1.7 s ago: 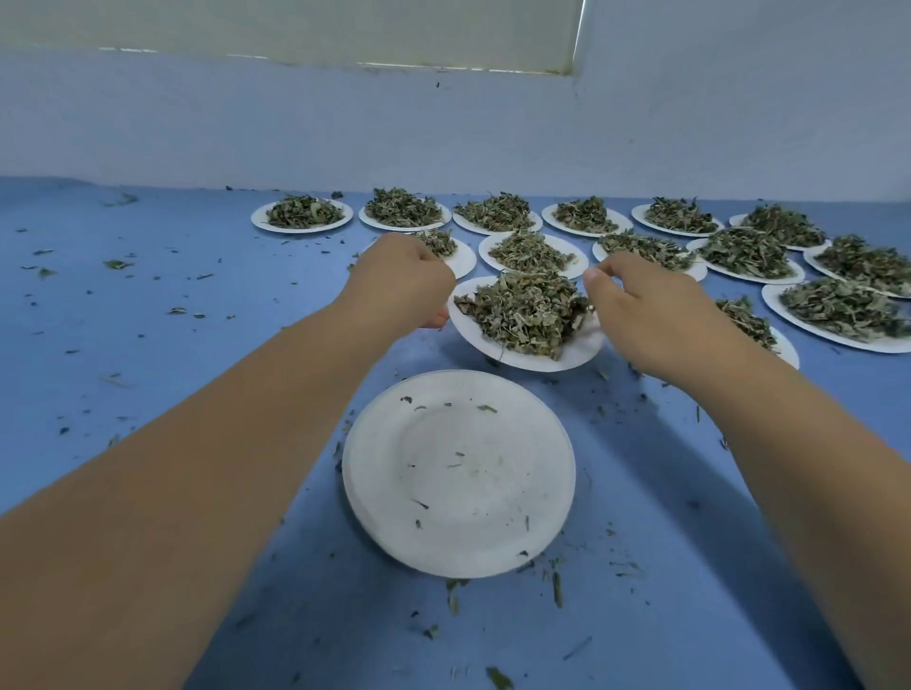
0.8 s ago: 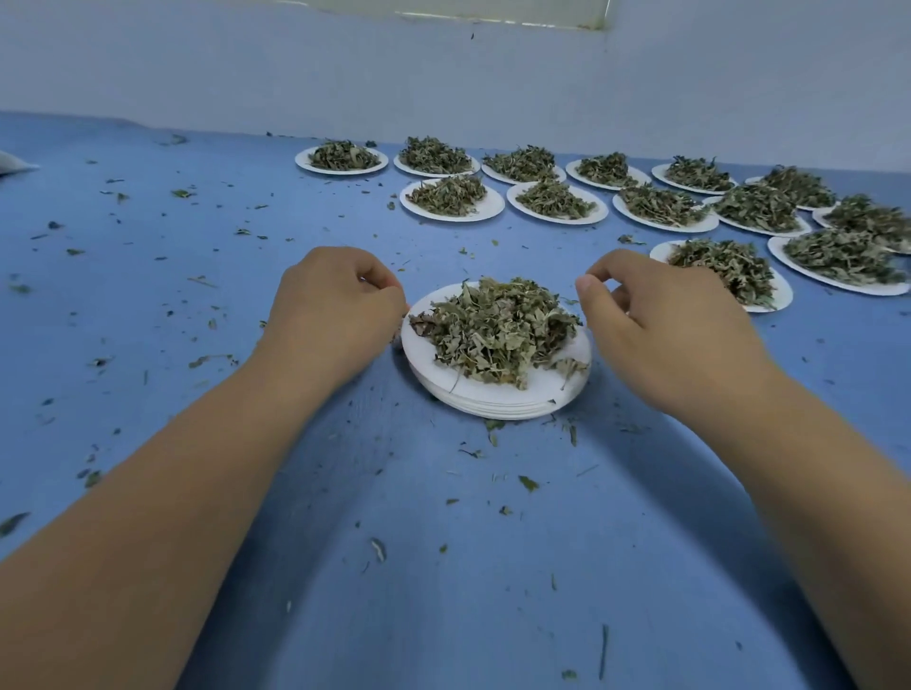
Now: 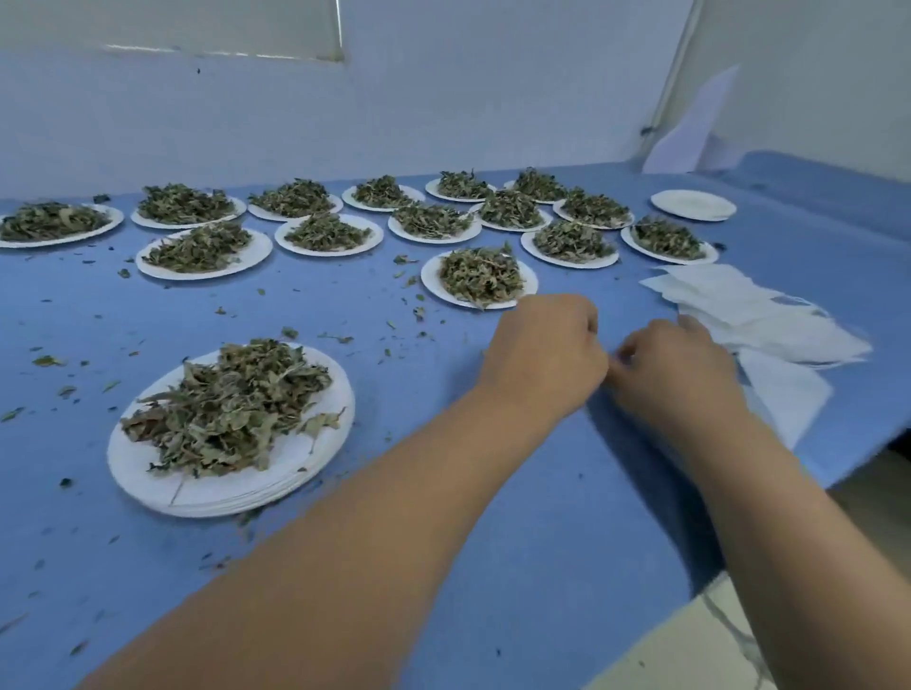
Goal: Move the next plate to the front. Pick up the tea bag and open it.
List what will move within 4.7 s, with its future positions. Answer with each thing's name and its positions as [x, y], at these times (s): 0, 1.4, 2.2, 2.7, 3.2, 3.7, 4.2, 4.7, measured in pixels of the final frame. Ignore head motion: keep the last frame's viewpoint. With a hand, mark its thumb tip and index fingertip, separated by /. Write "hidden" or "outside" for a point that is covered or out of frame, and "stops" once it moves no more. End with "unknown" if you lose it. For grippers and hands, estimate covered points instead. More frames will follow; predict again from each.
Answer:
white tea bag: hidden [493, 275] [35, 280] outside outside outside outside outside
left hand: [568, 339]/[583, 341] [474, 261]/[474, 282] outside outside outside [78, 358]/outside [38, 353]/outside [42, 386]/outside
right hand: [619, 360]/[630, 379] [509, 210]/[512, 199] [67, 246]/[65, 201] [34, 349]/outside outside/[6, 292] outside/[23, 314] [39, 328]/outside [27, 369]/outside

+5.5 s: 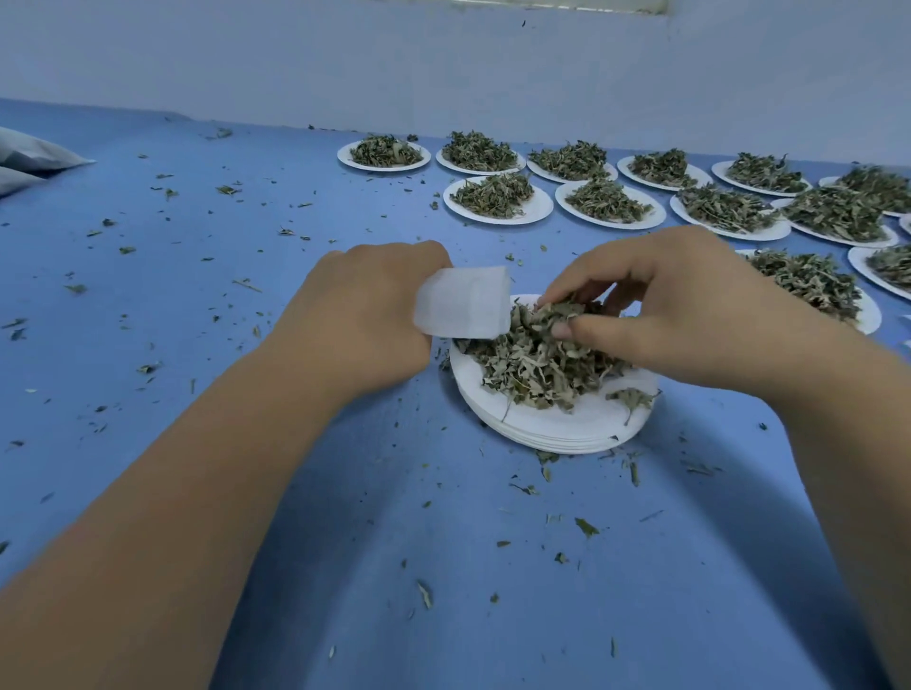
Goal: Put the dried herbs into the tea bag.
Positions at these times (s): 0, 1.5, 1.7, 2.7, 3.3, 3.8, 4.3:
white tea bag: [458, 303] [492, 314] [501, 314] [497, 308] [459, 304] [473, 306] [504, 313]
pile of dried herbs: [541, 356] [549, 362] [556, 357] [548, 359] [544, 340] [540, 329] [557, 319]
left hand: [409, 312]/[440, 289] [449, 326]/[468, 290] [455, 322]/[475, 290] [465, 323]/[477, 291] [422, 312]/[436, 291] [448, 322]/[454, 303] [465, 326]/[476, 298]
right hand: [552, 330]/[541, 310] [546, 316]/[532, 296] [534, 312]/[569, 280] [538, 292]/[525, 286] [550, 335]/[539, 314] [543, 331]/[522, 310] [555, 323]/[541, 298]

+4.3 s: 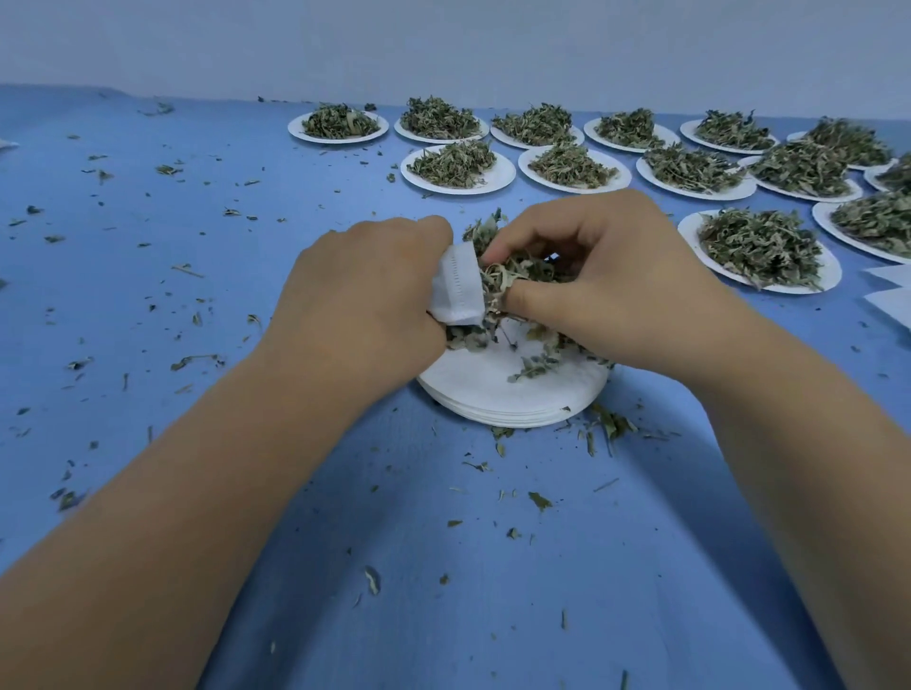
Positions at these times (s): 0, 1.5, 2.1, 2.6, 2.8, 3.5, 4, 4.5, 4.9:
white tea bag: [454, 286] [456, 263] [476, 288] [453, 285] [460, 290] [470, 251] [493, 247] [499, 228] [474, 244]
pile of dried herbs: [505, 289] [500, 299] [503, 311] [488, 311] [492, 310] [505, 300] [505, 312] [501, 332] [501, 332]
left hand: [415, 302]/[423, 272] [451, 279]/[445, 271] [452, 300]/[464, 277] [442, 296]/[443, 276] [446, 302]/[457, 280] [490, 323]/[500, 258] [476, 250]/[466, 250] [489, 256]/[484, 257] [443, 226]/[438, 230]
right hand: [504, 294]/[485, 267] [501, 295]/[472, 241] [508, 279]/[498, 265] [493, 286]/[469, 268] [485, 293]/[484, 275] [493, 270]/[479, 219] [493, 256]/[502, 239] [504, 251]/[509, 230] [480, 235]/[474, 204]

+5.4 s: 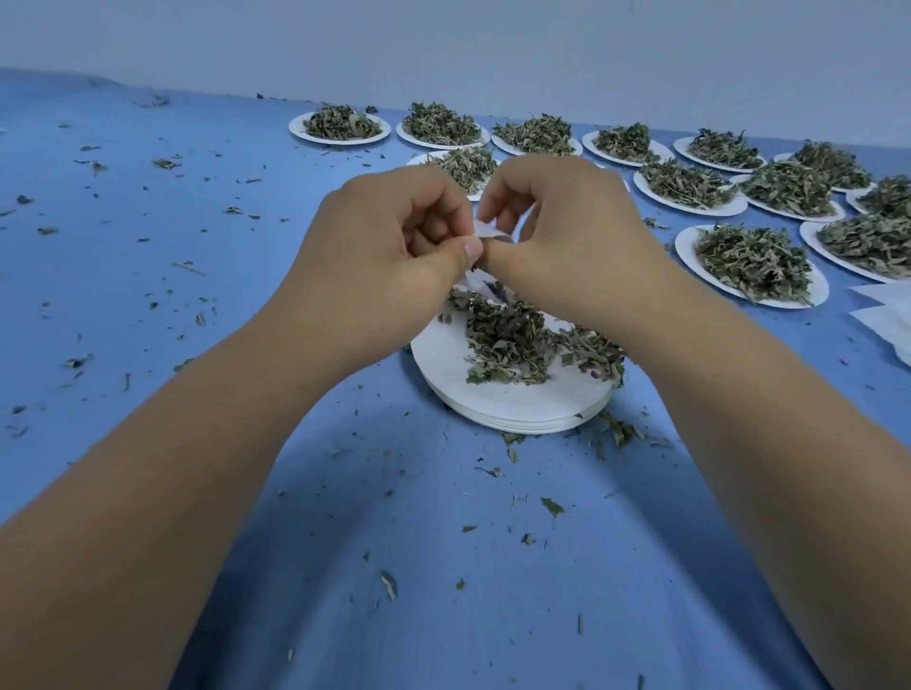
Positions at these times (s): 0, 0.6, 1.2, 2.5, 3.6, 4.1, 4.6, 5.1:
white tea bag: [487, 256] [445, 258] [423, 245] [449, 277] [443, 266] [476, 243] [462, 232] [466, 272]
pile of dried herbs: [512, 340] [507, 337] [486, 325] [538, 370] [544, 227] [543, 197] [512, 232] [505, 286]
left hand: [478, 243]/[471, 241] [411, 212]/[411, 216] [390, 201]/[388, 206] [442, 230]/[437, 244] [481, 305]/[447, 233] [510, 270]/[466, 251] [496, 250]/[488, 262] [473, 292]/[446, 286]
right hand: [479, 244]/[479, 225] [475, 365]/[472, 302] [444, 350]/[445, 310] [481, 359]/[525, 386] [549, 143]/[562, 170] [597, 108]/[558, 144] [510, 154]/[509, 181] [515, 254]/[493, 262]

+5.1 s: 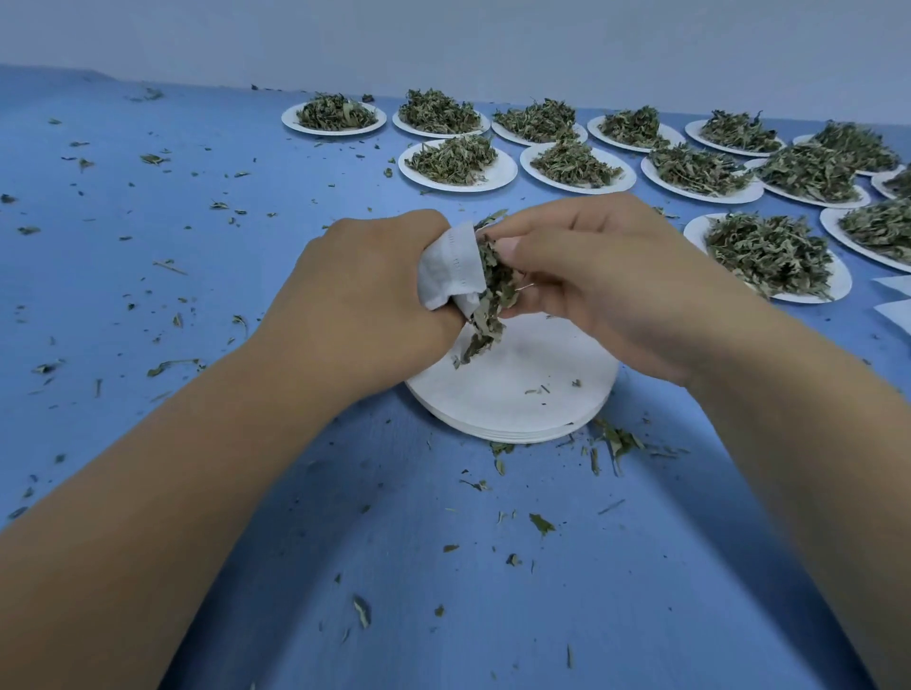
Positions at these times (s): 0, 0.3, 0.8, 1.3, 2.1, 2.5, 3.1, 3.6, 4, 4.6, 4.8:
white tea bag: [450, 269] [462, 285] [445, 278] [460, 290] [471, 293] [469, 290] [468, 237] [503, 244] [508, 251] [402, 217] [388, 231]
pile of dried herbs: [491, 285] [488, 296] [471, 280] [481, 274] [490, 280] [489, 281] [515, 229] [505, 255] hidden hidden hidden
left hand: [458, 291]/[429, 284] [466, 311]/[435, 293] [459, 290]/[440, 284] [480, 296]/[466, 283] [512, 273]/[497, 263] [519, 271]/[495, 257] [512, 234]/[478, 174] [474, 230]/[460, 259] [485, 246]/[473, 269] [366, 158]/[352, 193] [359, 171]/[342, 199]
right hand: [502, 249]/[478, 258] [478, 283]/[487, 251] [486, 321]/[439, 292] [478, 294]/[482, 277] [481, 289]/[460, 253] [481, 264]/[458, 272] [500, 247]/[496, 216] [485, 243]/[504, 240] [499, 254]/[506, 243] [477, 193]/[468, 175] [460, 292]/[446, 279]

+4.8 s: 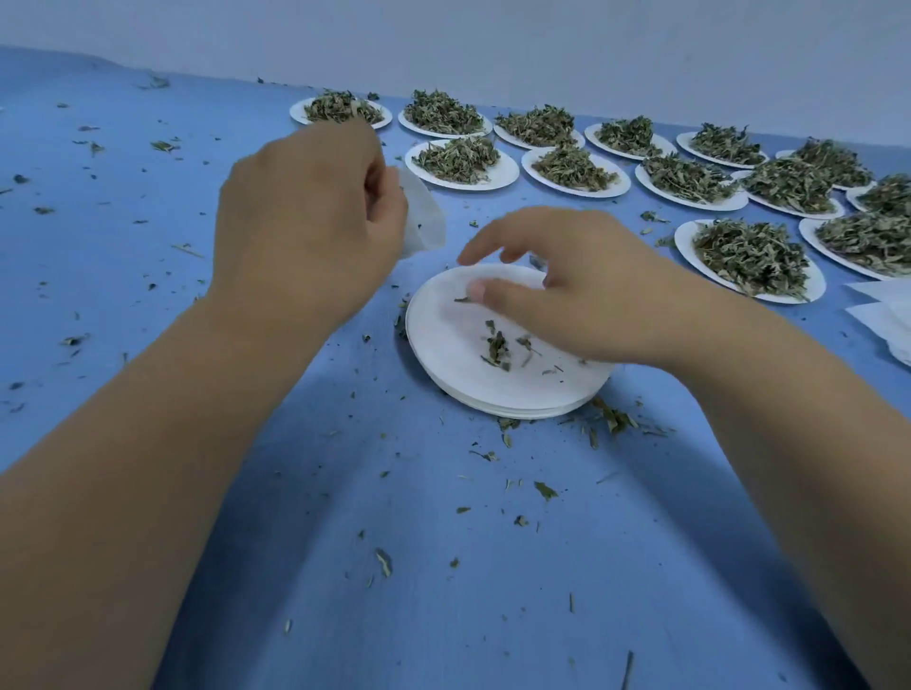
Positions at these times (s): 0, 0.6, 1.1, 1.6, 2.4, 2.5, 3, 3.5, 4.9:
white tea bag: [419, 216] [353, 287] [353, 287] [405, 288] [368, 203] [365, 198] [426, 217] [510, 291] [461, 247]
left hand: [385, 163]/[367, 189] [506, 289]/[518, 283] [519, 335]/[550, 333] [390, 271]/[459, 146] [408, 234]/[385, 209] [409, 225]/[385, 203] [452, 241]/[433, 224] [487, 304]/[493, 263] [480, 274]/[453, 260]
right hand: [474, 278]/[459, 267] [508, 378]/[523, 396] [601, 389]/[569, 386] [544, 307]/[544, 298] [396, 169]/[417, 144] [397, 158]/[403, 141] [526, 196]/[483, 167] [579, 434]/[615, 410] [557, 215]/[502, 229]

